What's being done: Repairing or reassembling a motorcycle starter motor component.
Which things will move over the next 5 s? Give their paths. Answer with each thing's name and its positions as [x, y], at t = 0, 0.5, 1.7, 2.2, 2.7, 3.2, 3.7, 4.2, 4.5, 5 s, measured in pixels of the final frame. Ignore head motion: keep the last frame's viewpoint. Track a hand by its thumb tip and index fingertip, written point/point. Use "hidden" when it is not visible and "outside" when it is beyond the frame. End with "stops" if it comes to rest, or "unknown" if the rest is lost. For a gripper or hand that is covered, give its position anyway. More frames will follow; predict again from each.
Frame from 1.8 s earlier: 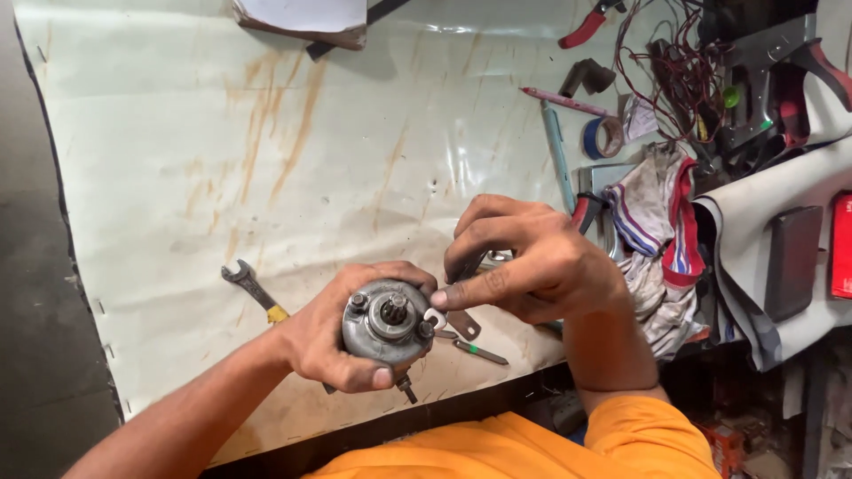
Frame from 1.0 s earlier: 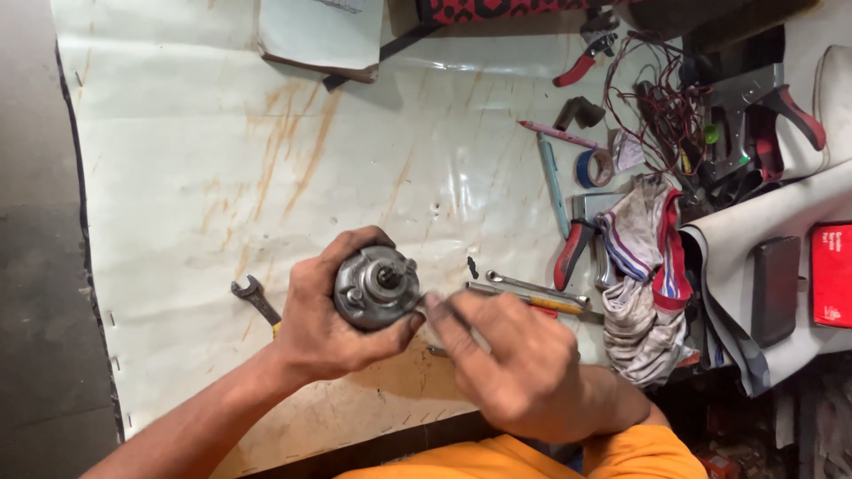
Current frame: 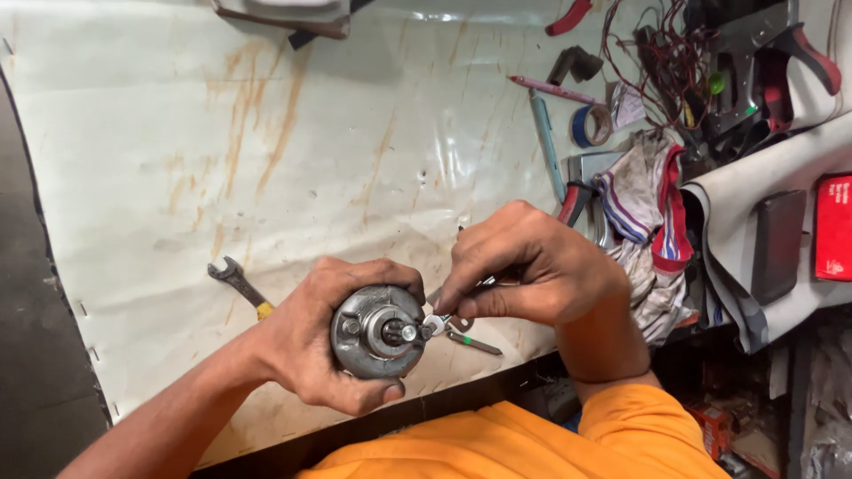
grey metal starter motor: [379, 333] [349, 290] [359, 323] [337, 292] [355, 315] [357, 315] [323, 275] [347, 305] [354, 311] [341, 281]
small silver open-end wrench: [471, 294] [437, 286] [457, 297] [455, 282] [444, 278] [450, 267] [455, 265] [439, 261] [440, 268] [467, 266]
left hand: [388, 389]/[417, 295] [398, 319]/[362, 237] [382, 384]/[404, 280] [383, 303]/[333, 232] [383, 358]/[382, 268] [387, 366]/[376, 248] [367, 300]/[338, 211] [374, 348]/[375, 259] [378, 364]/[386, 267] [385, 303]/[321, 211]
right hand: [461, 316]/[442, 305] [421, 297]/[407, 278] [438, 318]/[428, 307] [433, 282]/[426, 255] [438, 292]/[415, 285] [442, 293]/[418, 283] [439, 280]/[428, 249] [438, 281]/[410, 271] [442, 283]/[408, 281] [444, 272]/[437, 247]

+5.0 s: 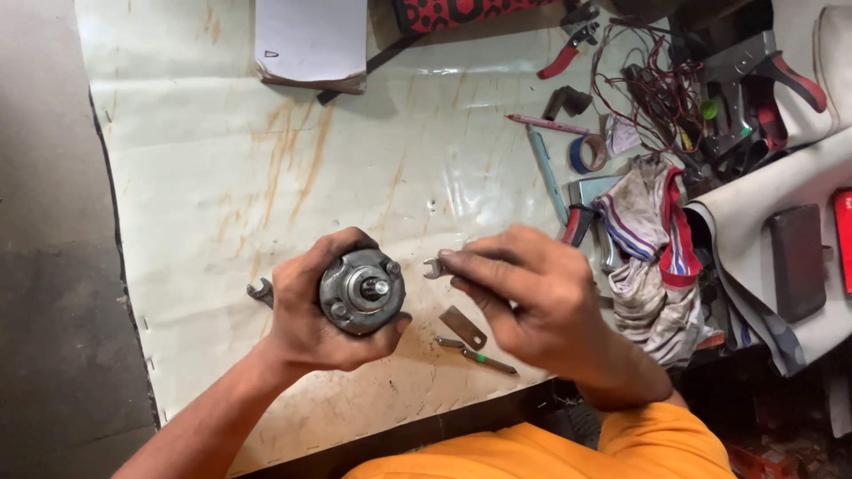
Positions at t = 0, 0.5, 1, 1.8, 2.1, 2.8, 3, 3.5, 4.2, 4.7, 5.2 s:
grey metal starter motor: [362, 291] [374, 315] [385, 331] [370, 292] [372, 301] [374, 308] [379, 312] [375, 314] [364, 293] [367, 306] [366, 302]
small silver open-end wrench: [474, 275] [452, 267] [455, 289] [452, 282] [454, 262] [453, 266] [450, 266] [454, 267] [447, 275] [455, 263] [443, 291]
left hand: [402, 313]/[344, 230] [399, 355]/[399, 277] [407, 373]/[406, 284] [408, 297]/[365, 247] [408, 328]/[362, 237] [405, 341]/[381, 239] [405, 345]/[396, 274] [408, 344]/[393, 267] [404, 313]/[373, 254] [399, 329]/[369, 240] [406, 314]/[368, 253]
right hand: [454, 283]/[445, 258] [451, 281]/[424, 277] [452, 306]/[422, 304] [442, 289]/[428, 255] [453, 279]/[424, 258] [454, 283]/[422, 274] [452, 284]/[421, 277] [458, 286]/[422, 277] [419, 283]/[406, 263] [442, 280]/[422, 269] [411, 295]/[403, 275]

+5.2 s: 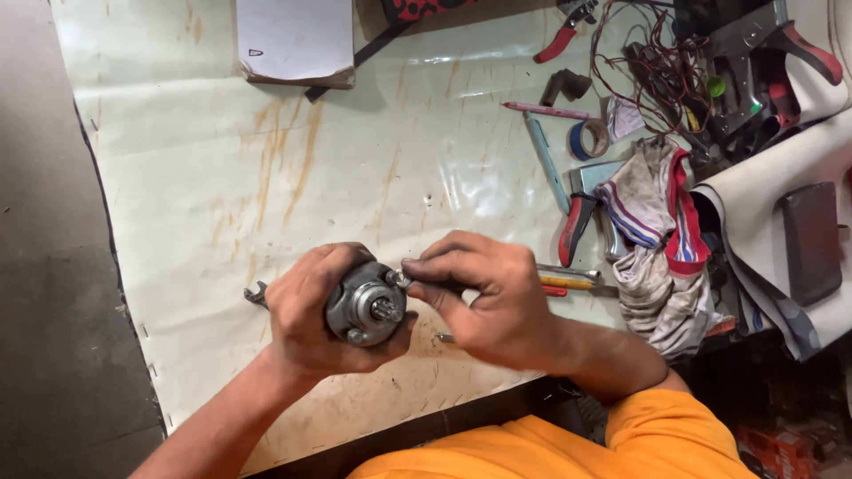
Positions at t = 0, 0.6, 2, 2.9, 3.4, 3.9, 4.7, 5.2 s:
grey metal starter motor: [366, 303] [378, 313] [380, 313] [376, 298] [388, 325] [389, 341] [385, 339] [392, 344]
small silver open-end wrench: [445, 290] [453, 267] [461, 275] [465, 271] [461, 287] [469, 324] [498, 251] [455, 267]
left hand: [408, 314]/[366, 253] [413, 346]/[375, 254] [398, 353]/[405, 278] [404, 323]/[391, 254] [414, 369]/[412, 291] [429, 338]/[379, 284] [416, 374]/[368, 275] [420, 383]/[406, 282]
right hand: [412, 295]/[403, 275] [456, 293]/[423, 280] [444, 307]/[423, 291] [443, 280]/[430, 260] [451, 314]/[430, 297] [445, 320]/[441, 291] [485, 258]/[493, 222] [470, 228]/[471, 202]

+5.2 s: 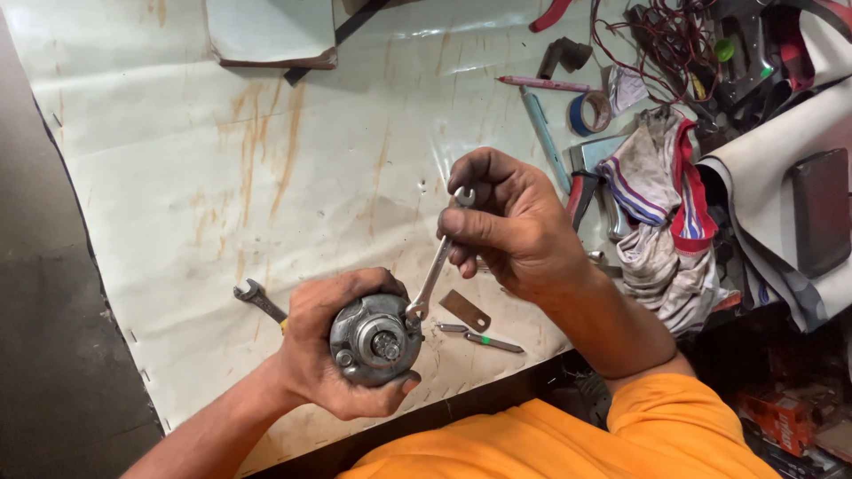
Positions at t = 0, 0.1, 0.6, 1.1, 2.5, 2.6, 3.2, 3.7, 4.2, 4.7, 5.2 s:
grey metal starter motor: [377, 341] [377, 340] [370, 344] [355, 324] [424, 275] [416, 291] [422, 273] [424, 283] [421, 294] stops
small silver open-end wrench: [441, 255] [437, 259] [445, 271] [447, 276] [364, 229] [345, 232] [346, 288] [353, 304] [359, 332] [336, 295] [334, 264]
left hand: [410, 377]/[387, 276] [410, 376]/[380, 272] [404, 378]/[374, 274] [396, 359]/[340, 258] [369, 256]/[354, 185] [354, 248]/[368, 228] [360, 298]/[376, 271] [365, 311]/[372, 278] [365, 330]/[369, 294] [333, 303]/[373, 277] [353, 265]/[370, 249]
right hand: [454, 214]/[454, 186] [449, 215]/[449, 186] [455, 245]/[465, 218] [466, 272]/[449, 259] [427, 323]/[386, 257] [416, 345]/[375, 273] [416, 320]/[380, 262] [417, 328]/[382, 273] [410, 336]/[381, 276] [414, 339]/[380, 282] [417, 340]/[384, 289]

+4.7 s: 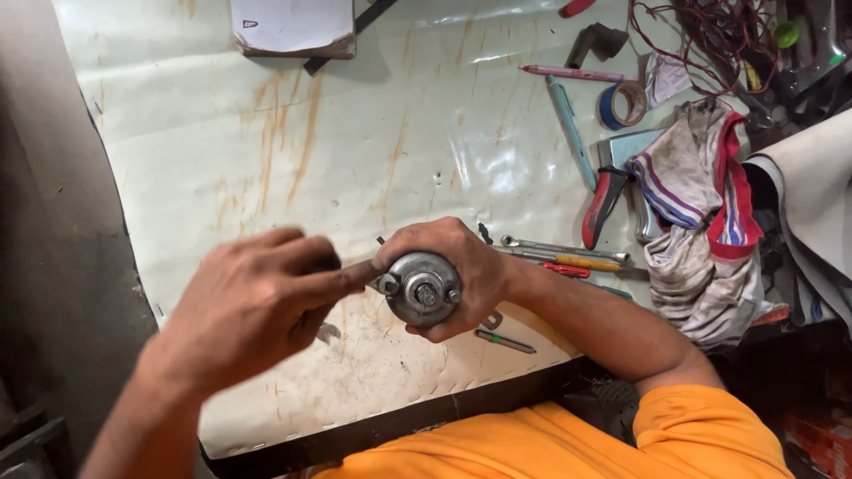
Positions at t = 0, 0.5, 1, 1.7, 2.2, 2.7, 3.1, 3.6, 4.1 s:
small silver open-end wrench: [339, 279] [337, 249] [358, 323] [362, 335] [361, 335] [347, 267] [311, 276] [367, 348] [343, 279]
left hand: [337, 287]/[377, 265] [355, 251]/[373, 236] [369, 308]/[373, 308] [378, 317]/[373, 328] [373, 316]/[370, 322] [363, 282]/[364, 273] [331, 282]/[341, 266] [380, 328]/[380, 328] [362, 288]/[364, 276]

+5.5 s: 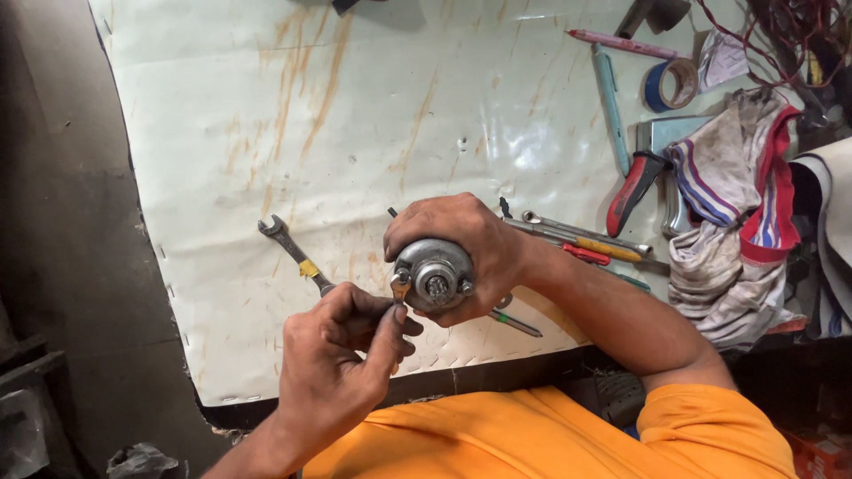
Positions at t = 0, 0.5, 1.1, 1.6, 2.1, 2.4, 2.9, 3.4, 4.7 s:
small silver open-end wrench: [393, 326] [347, 291] [404, 162] [366, 318] [347, 284] [379, 237] [354, 229] [369, 314] [352, 298]
left hand: [399, 315]/[392, 319] [367, 285]/[362, 289] [399, 201]/[410, 192] [372, 306]/[372, 312] [370, 290]/[363, 285] [380, 247]/[392, 243] [362, 235]/[372, 229] [379, 305]/[376, 309] [358, 297]/[370, 282]

